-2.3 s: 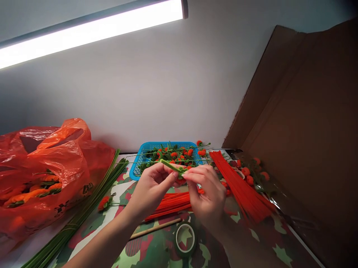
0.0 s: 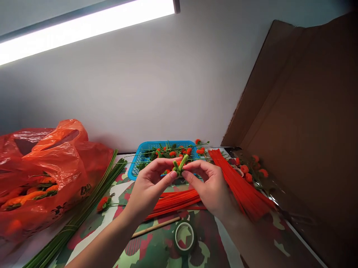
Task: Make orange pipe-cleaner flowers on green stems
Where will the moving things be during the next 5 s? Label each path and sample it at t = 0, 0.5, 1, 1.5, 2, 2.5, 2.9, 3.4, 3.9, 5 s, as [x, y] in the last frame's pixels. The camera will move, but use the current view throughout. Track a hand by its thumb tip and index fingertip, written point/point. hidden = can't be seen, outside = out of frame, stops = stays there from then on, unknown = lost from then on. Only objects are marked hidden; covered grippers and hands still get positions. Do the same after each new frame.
orange pipe-cleaner flower with short green stem: [179, 168] [178, 168] [182, 172] [179, 177] [181, 176] [181, 179] [179, 176] [181, 175] [180, 178] [179, 183]
left hand: [177, 172]/[175, 166] [177, 175]/[175, 172] [180, 176]/[180, 177] [182, 182]/[180, 176] [184, 182]/[185, 172] [180, 176]/[183, 174] [181, 176]/[181, 172] [181, 180]/[179, 170] [180, 181]/[183, 168] [180, 176]/[177, 180]
right hand: [183, 171]/[182, 169] [183, 172]/[181, 176] [186, 173]/[184, 177] [182, 180]/[181, 176] [184, 172]/[184, 176] [186, 180]/[185, 182] [186, 182]/[186, 185] [181, 183]/[184, 189] [186, 183]/[177, 172] [185, 180]/[182, 185]

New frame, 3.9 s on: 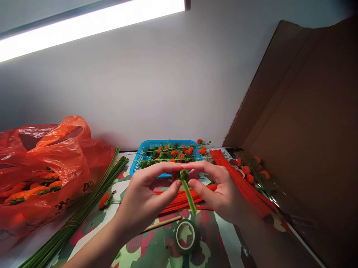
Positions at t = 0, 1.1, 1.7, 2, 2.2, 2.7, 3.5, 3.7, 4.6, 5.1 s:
orange pipe-cleaner flower with short green stem: [183, 177] [183, 182] [184, 181] [181, 179] [182, 180] [182, 185] [177, 181] [181, 181] [181, 181] [182, 172]
left hand: [183, 180]/[187, 167] [184, 175]/[180, 178] [182, 184]/[182, 184] [181, 182]/[179, 186] [182, 180]/[181, 184] [181, 182]/[179, 190] [181, 178]/[178, 177] [183, 180]/[181, 179] [182, 185]/[185, 176] [186, 176]/[179, 169]
right hand: [189, 182]/[181, 171] [188, 179]/[186, 184] [185, 178]/[186, 181] [187, 178]/[187, 183] [190, 182]/[189, 189] [185, 186]/[186, 194] [179, 192]/[175, 183] [179, 190]/[180, 180] [191, 180]/[190, 185] [196, 179]/[190, 182]

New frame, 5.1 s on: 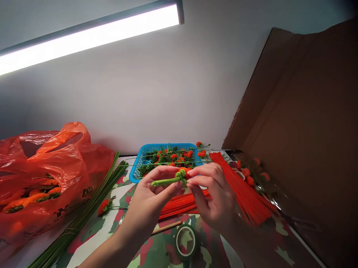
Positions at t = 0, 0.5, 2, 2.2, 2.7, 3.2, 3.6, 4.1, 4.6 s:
orange pipe-cleaner flower with short green stem: [180, 176] [181, 178] [182, 180] [182, 203] [182, 218] [182, 225] [187, 228] [189, 233] [186, 226]
left hand: [184, 180]/[177, 173] [185, 184]/[183, 178] [183, 183]/[178, 184] [183, 203]/[179, 204] [181, 217]/[178, 221] [180, 224]/[178, 228] [186, 228]/[182, 232] [186, 232]/[188, 225] [187, 233]/[185, 219]
right hand: [195, 183]/[188, 186] [189, 179]/[188, 183] [184, 184]/[184, 195] [186, 205]/[185, 219] [187, 219]/[183, 224] [186, 225]/[186, 230] [190, 225]/[195, 241] [193, 225]/[195, 232] [191, 227]/[191, 224]

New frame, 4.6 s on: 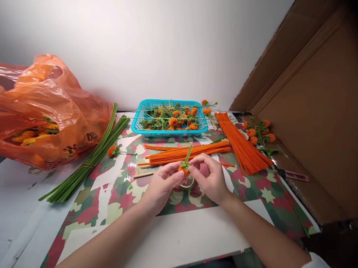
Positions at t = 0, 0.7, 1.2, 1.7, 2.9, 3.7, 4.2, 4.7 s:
orange pipe-cleaner flower with short green stem: [185, 167] [184, 174] [185, 173] [188, 176] [188, 184] [185, 174] [182, 172] [185, 170]
left hand: [186, 172]/[185, 163] [182, 170]/[183, 172] [183, 174]/[184, 173] [185, 179]/[188, 181] [188, 181]/[185, 185] [181, 174]/[184, 174] [179, 169]/[180, 171] [185, 175]/[184, 165]
right hand: [190, 168]/[190, 167] [188, 172]/[188, 178] [189, 172]/[189, 177] [189, 168]/[191, 175] [199, 185]/[187, 178] [191, 170]/[187, 170] [183, 176]/[182, 179] [189, 174]/[188, 178]

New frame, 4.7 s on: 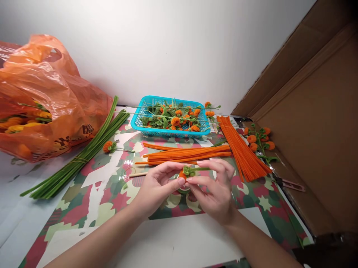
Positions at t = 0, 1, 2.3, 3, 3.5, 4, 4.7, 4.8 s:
orange pipe-cleaner flower with short green stem: [186, 173] [185, 178] [180, 173] [183, 172] [182, 175] [181, 179] [180, 194] [180, 194]
left hand: [186, 178]/[186, 168] [185, 179]/[189, 174] [185, 176]/[183, 168] [182, 175]/[186, 167] [187, 178]/[187, 173] [190, 187]/[186, 182] [185, 195]/[185, 196] [185, 195]/[186, 193]
right hand: [190, 178]/[189, 181] [193, 172]/[186, 173] [186, 178]/[187, 176] [189, 174]/[187, 171] [189, 172]/[187, 177] [188, 177]/[186, 179] [189, 185]/[185, 192] [188, 184]/[185, 190]

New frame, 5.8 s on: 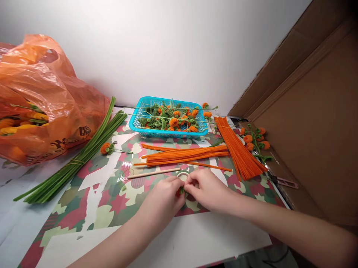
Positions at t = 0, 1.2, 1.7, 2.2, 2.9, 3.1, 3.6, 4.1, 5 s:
orange pipe-cleaner flower with short green stem: [182, 191] [185, 205] [180, 214] [182, 216] [184, 201] [182, 194] [182, 181] [185, 185] [183, 177]
left hand: [180, 191]/[185, 196] [186, 207]/[191, 207] [181, 212]/[187, 214] [184, 213]/[187, 216] [192, 210]/[191, 211] [189, 198]/[191, 197] [184, 185]/[188, 179] [184, 187]/[188, 174] [183, 180]/[179, 175]
right hand: [188, 186]/[187, 194] [195, 193]/[183, 182] [192, 208]/[189, 205] [190, 205]/[191, 204] [194, 196]/[198, 205] [191, 194]/[189, 193] [186, 179]/[184, 185] [185, 180]/[182, 182] [187, 181]/[191, 181]

